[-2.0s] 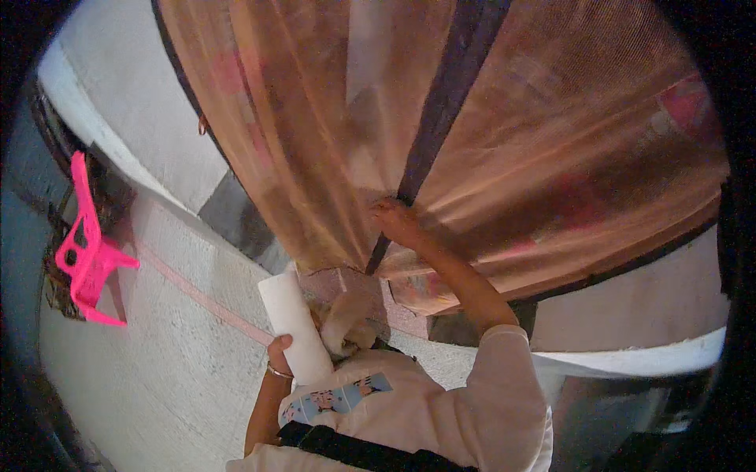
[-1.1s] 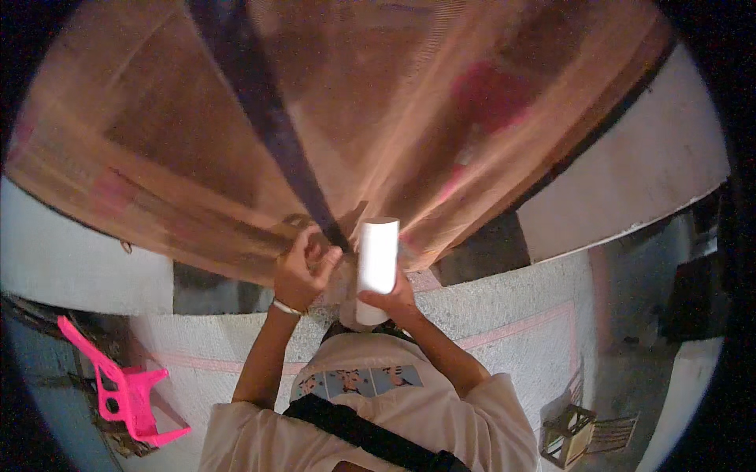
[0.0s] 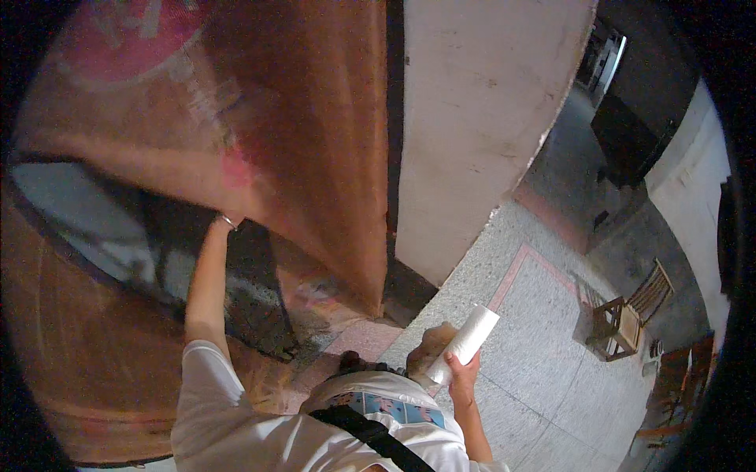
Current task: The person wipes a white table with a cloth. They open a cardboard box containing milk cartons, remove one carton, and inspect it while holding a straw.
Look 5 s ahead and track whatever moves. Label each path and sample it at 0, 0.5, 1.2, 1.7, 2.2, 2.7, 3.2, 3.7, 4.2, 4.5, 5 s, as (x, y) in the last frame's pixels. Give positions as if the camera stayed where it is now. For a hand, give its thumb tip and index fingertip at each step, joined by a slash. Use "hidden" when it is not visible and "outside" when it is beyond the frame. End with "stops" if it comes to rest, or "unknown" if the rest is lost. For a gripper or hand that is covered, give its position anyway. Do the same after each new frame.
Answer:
white paper roll: (464, 343) (447, 353) (454, 366) (428, 345) (356, 345) (254, 325) (329, 157) (374, 154) (300, 177) (228, 173) (237, 138)
orange and white cloth: (430, 350) (406, 351) (420, 361) (398, 348) (345, 370) (263, 354) (302, 203) (343, 191) (287, 198) (219, 189) (233, 146)
brown mesh door curtain: (219, 189) (243, 166) (268, 188) (239, 235) (262, 292) (188, 253) (366, 193) (406, 228) (316, 242) hidden hidden
left hand: (238, 188)/(229, 186) (264, 165)/(257, 160) (314, 133)/(308, 127) (289, 317)/(286, 310) (280, 399)/(281, 396) (240, 251)/(242, 238) (152, 307)/(154, 274) (97, 287)/(104, 266) (181, 235)/(184, 229) (214, 200)/(219, 206) (233, 148)/(239, 156)
right hand: (446, 353)/(463, 339) (431, 358)/(453, 347) (436, 368)/(456, 362) (406, 371)/(429, 342) (365, 381)/(358, 334) (270, 345)/(254, 302) (321, 168)/(335, 154) (367, 145)/(369, 146) (298, 178)/(299, 184) (228, 181)/(234, 182) (231, 149)/(245, 146)

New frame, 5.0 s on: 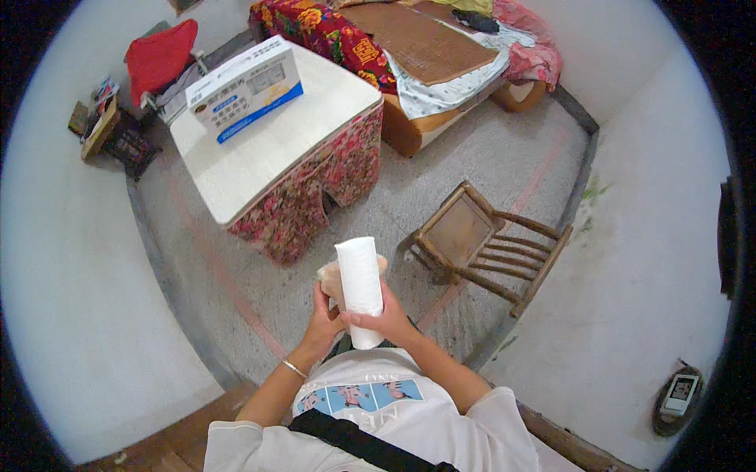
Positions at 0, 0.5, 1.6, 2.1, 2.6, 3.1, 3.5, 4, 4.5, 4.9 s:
white paper roll: (360, 291) (366, 217) (414, 151) (415, 122) (431, 66) stops
orange and white cloth: (332, 281) (400, 196) (338, 128) (352, 114) (364, 110) (364, 99) (354, 100) (324, 119) (318, 54) (316, 73)
left hand: (352, 313)/(337, 281) (383, 209)/(381, 203) (324, 121)/(326, 120) (336, 108)/(336, 108) (349, 106)/(346, 109) (347, 98)/(346, 104) (334, 98)/(333, 107) (298, 120)/(295, 123) (299, 75)/(283, 80) (289, 95)/(273, 98)
right hand: (350, 320)/(360, 277) (376, 232)/(381, 194) (410, 127)/(408, 137) (411, 101)/(413, 109) (404, 71)/(407, 76) (385, 94)/(361, 96) (370, 97)/(357, 99) (359, 115)/(346, 118) (360, 26)/(357, 22) (332, 48)/(330, 37)

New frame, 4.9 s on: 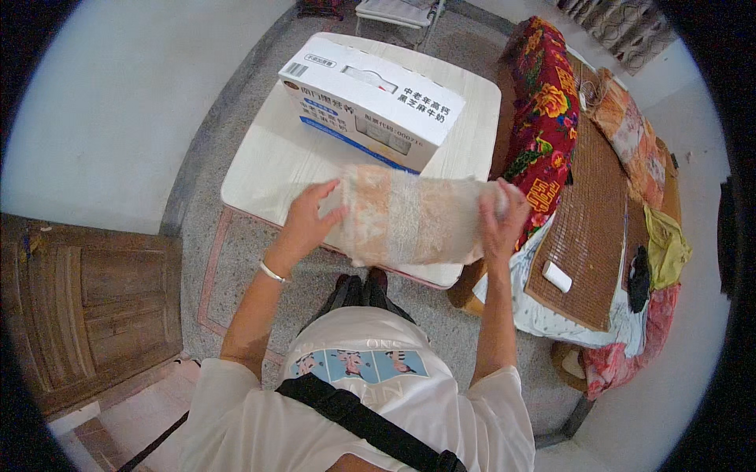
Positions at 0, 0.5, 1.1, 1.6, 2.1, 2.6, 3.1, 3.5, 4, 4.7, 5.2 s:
orange and white cloth: (413, 218) (366, 227) (350, 211) (289, 205) (403, 226) (438, 216) (382, 84) (287, 117) (449, 76) (298, 103) (324, 202)
white and blue cardboard milk box: (370, 104) (370, 104) (375, 108) (380, 106) (379, 110) (334, 128) (261, 149) (258, 167) (267, 153) (266, 140) (294, 60)
left hand: (346, 213)/(339, 187) (346, 199)/(341, 176) (306, 84)/(289, 67) (324, 89)/(324, 57) (386, 99)/(380, 89) (336, 114)/(304, 110) (213, 152)/(199, 176) (190, 175)/(181, 201) (199, 167)/(188, 188) (183, 148)/(171, 174) (212, 57)/(198, 83)
right hand: (481, 206)/(502, 190) (347, 240)/(355, 208) (341, 213)/(370, 189) (289, 223)/(291, 204) (402, 229)/(425, 217) (437, 214)/(450, 201) (380, 87)/(393, 79) (284, 110)/(279, 105) (455, 77)/(464, 71) (294, 107)/(290, 99) (330, 190)/(328, 177)

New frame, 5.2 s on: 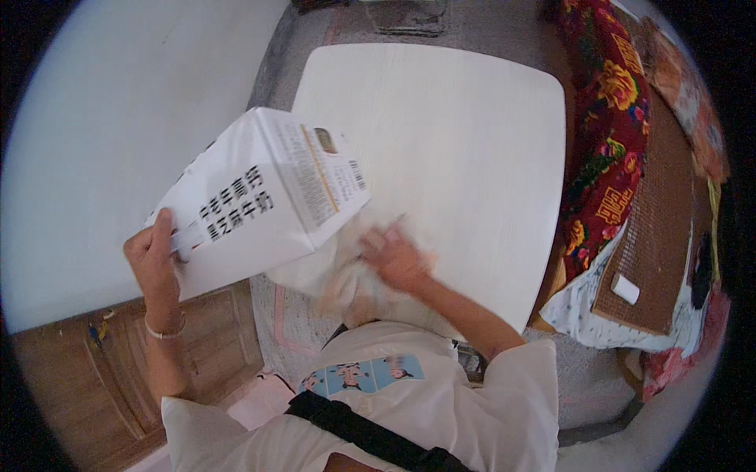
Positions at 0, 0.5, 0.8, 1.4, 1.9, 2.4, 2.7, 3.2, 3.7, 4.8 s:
orange and white cloth: (369, 274) (467, 245) (372, 281) (372, 272) (324, 251) (331, 259) (292, 213) (316, 164) (317, 218) (367, 92)
white and blue cardboard milk box: (254, 198) (342, 198) (399, 183) (429, 170) (428, 175) (430, 174) (412, 178) (404, 171) stops
left hand: (165, 210)/(168, 252) (302, 152)/(275, 199) (396, 154)/(353, 182) (455, 171)/(428, 158) (355, 201)/(364, 144) (350, 187)/(364, 154) (311, 216)/(313, 188) (227, 255)/(231, 245) (226, 232)/(231, 225) (291, 88)/(300, 89)
right hand: (373, 259)/(369, 241) (417, 215)/(430, 192) (386, 292)/(389, 274) (364, 295)/(368, 279) (319, 272)/(315, 254) (311, 278)/(311, 251) (280, 228)/(281, 207) (296, 169)/(305, 156) (300, 218)/(308, 207) (350, 91)/(366, 88)

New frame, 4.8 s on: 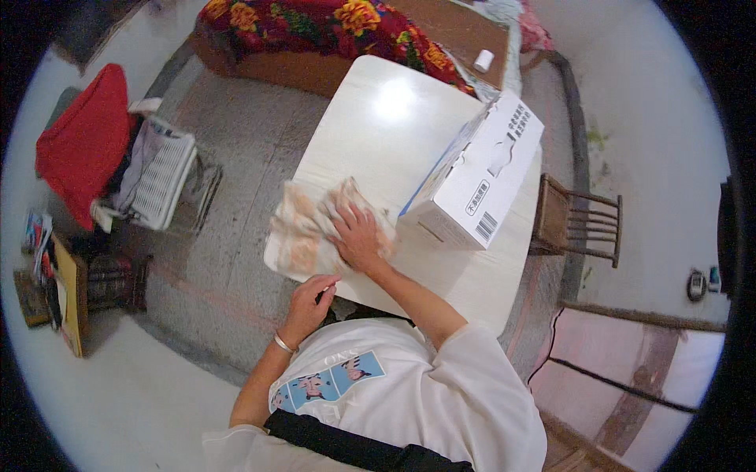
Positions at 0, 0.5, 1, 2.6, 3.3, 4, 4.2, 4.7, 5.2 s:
orange and white cloth: (325, 228) (357, 229) stops
left hand: (333, 289)/(337, 278) (359, 241)/(368, 224) (442, 194)/(433, 168) (466, 218)/(454, 181) (468, 220)/(453, 180) (464, 141)/(421, 96) (463, 138)/(422, 95) (459, 148)/(424, 95) (497, 220)/(478, 227)
right hand: (331, 238)/(334, 221) (436, 224)/(474, 205) (481, 214)/(499, 208) (465, 243)/(509, 203) (468, 248)/(505, 203) (509, 245)/(532, 193) (491, 201)/(523, 167) (485, 194)/(516, 160) (511, 193)/(519, 161)

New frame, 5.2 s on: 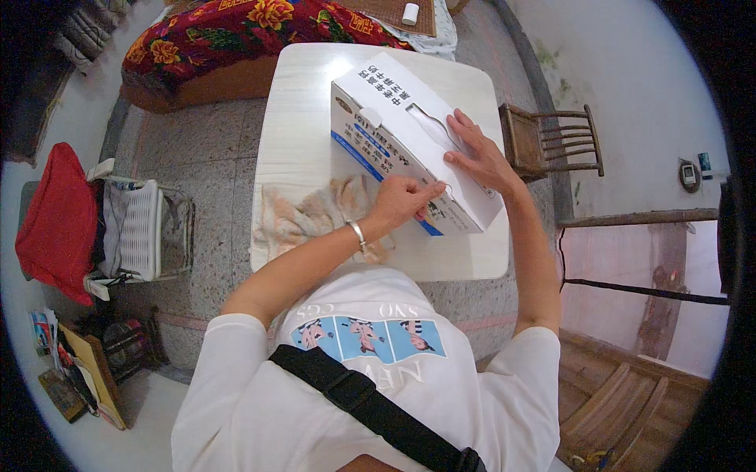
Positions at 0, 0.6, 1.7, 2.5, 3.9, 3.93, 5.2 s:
left hand: (439, 189)/(424, 200) (443, 195)/(439, 205) (446, 191)/(435, 203) (433, 183)/(424, 186) (406, 150)/(377, 122) (405, 151)/(381, 123) (394, 148)/(389, 133)
right hand: (447, 157)/(450, 119) (446, 156)/(448, 118) (442, 172)/(449, 117) (428, 171)/(445, 128) (425, 158)/(428, 146) (425, 158)/(428, 146) (425, 158)/(431, 152)

